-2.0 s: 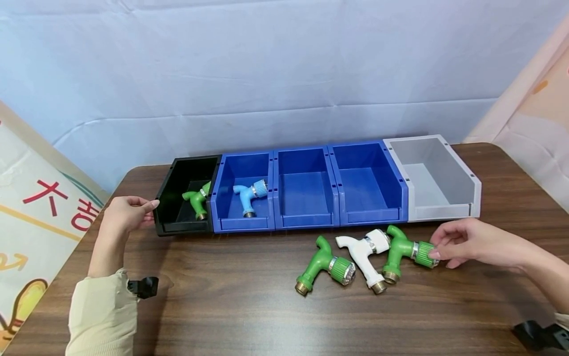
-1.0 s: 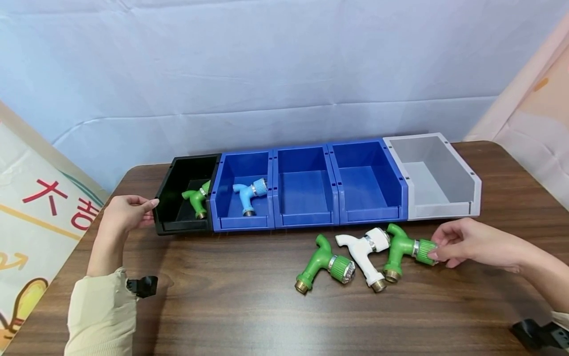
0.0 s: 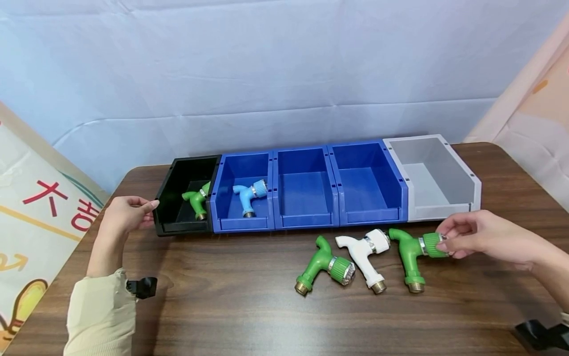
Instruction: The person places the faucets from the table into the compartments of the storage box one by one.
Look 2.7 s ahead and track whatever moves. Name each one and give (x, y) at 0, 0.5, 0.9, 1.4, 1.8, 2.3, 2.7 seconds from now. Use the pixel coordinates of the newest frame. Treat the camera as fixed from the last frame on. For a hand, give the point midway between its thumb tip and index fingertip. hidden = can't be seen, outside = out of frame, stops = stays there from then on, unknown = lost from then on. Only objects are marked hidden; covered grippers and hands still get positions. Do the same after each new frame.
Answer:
green plastic faucet: (413, 247) (419, 240) (420, 232) (408, 214) (388, 203) (367, 191) (350, 182)
right hand: (446, 241) (455, 230) (456, 222) (444, 205) (420, 193) (397, 180) (378, 170)

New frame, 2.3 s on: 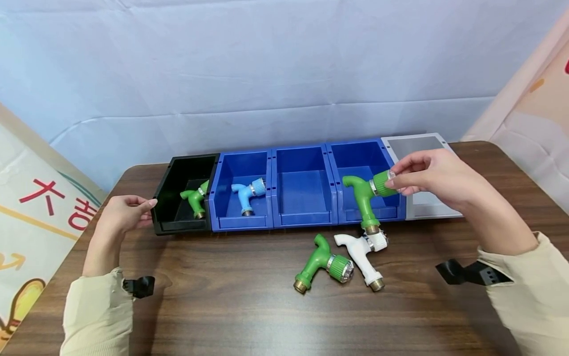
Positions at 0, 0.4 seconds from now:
green plastic faucet: (365, 190) (349, 180)
right hand: (395, 179) (377, 168)

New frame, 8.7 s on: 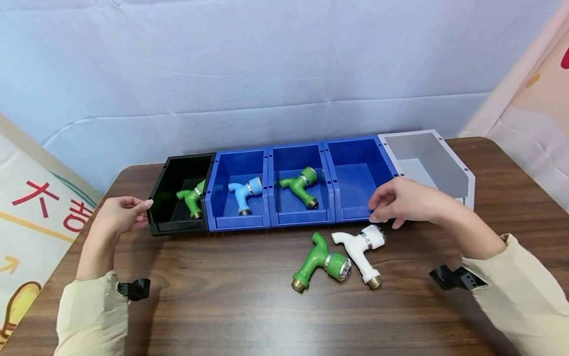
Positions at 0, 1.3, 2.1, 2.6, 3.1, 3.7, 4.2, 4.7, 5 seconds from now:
right hand: (375, 216) (380, 231) (380, 233) (382, 237) stops

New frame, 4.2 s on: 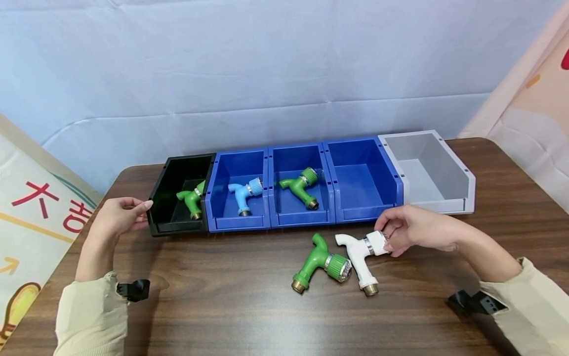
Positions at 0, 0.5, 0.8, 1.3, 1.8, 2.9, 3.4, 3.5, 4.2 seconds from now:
white plastic faucet: (358, 249) (358, 250) (358, 250) (359, 250) (361, 249) (375, 220) (372, 200) (370, 196) hidden
right hand: (387, 241) (385, 240) (384, 239) (386, 239) (387, 236) (406, 201) (403, 180) (399, 176) unknown

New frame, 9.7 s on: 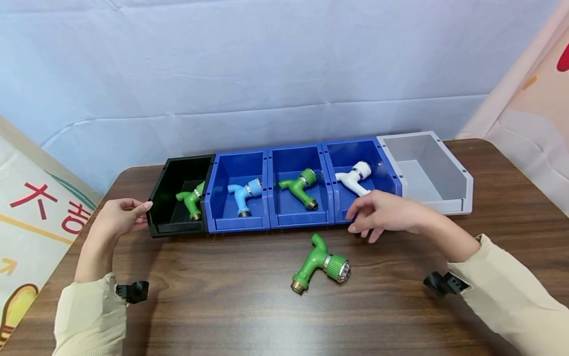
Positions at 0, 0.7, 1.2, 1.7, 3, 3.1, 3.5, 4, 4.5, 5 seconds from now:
green plastic faucet: (318, 258) (318, 258) (318, 258) (319, 259) (327, 266) stops
right hand: (354, 226) (348, 253) (346, 265) (349, 266) (352, 254) (352, 254) (353, 254) (351, 252) stops

